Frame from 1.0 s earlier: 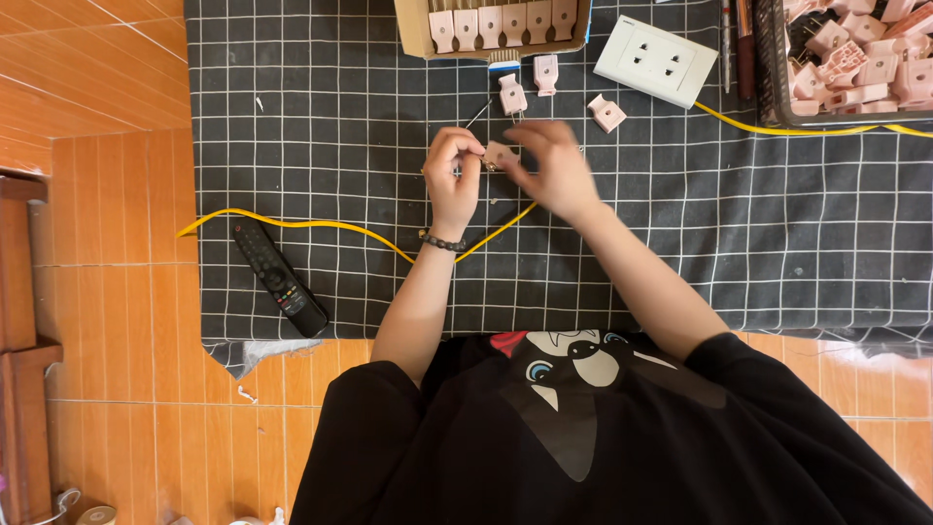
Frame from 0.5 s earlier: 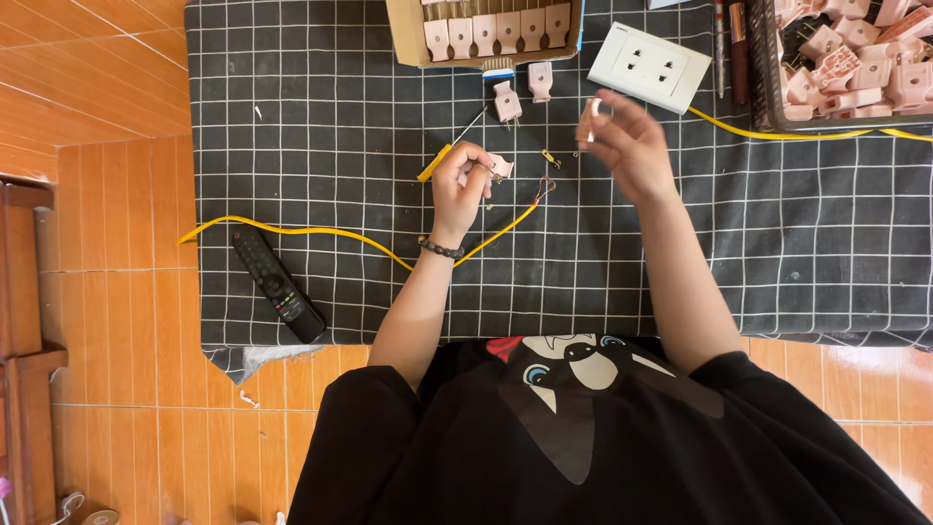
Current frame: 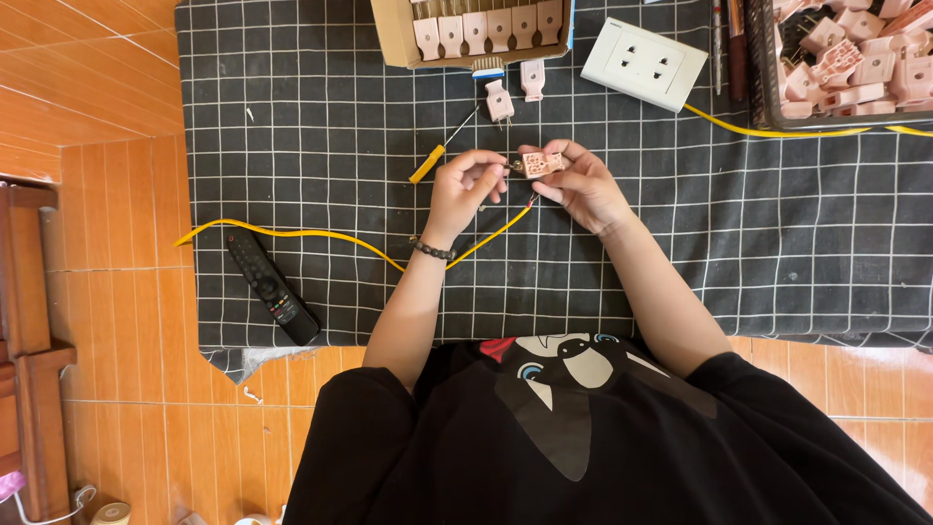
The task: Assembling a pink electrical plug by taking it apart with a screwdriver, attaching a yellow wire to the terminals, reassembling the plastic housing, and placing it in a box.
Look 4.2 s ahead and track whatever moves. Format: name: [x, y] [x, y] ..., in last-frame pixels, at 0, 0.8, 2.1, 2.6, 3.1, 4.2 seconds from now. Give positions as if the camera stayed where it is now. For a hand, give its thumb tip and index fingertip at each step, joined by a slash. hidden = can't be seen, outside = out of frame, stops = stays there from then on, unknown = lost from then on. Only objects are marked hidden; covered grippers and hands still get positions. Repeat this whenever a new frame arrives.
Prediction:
pink plug half with terminal slots: [541, 163] [532, 174] [583, 144] [575, 147] stops
yellow-handled screwdriver: [439, 152] [439, 152] [449, 155] [486, 182] [529, 191] [530, 186]
left hand: [502, 165]/[510, 158] [511, 169]/[518, 165] [434, 172]/[432, 149] [441, 190]/[456, 179] [502, 200]/[502, 174] [502, 199]/[507, 182]
right hand: [544, 177]/[541, 150] [525, 177]/[527, 155] [574, 134]/[580, 120] [567, 143]/[572, 126] [563, 145]/[569, 127] [557, 147]/[563, 130]

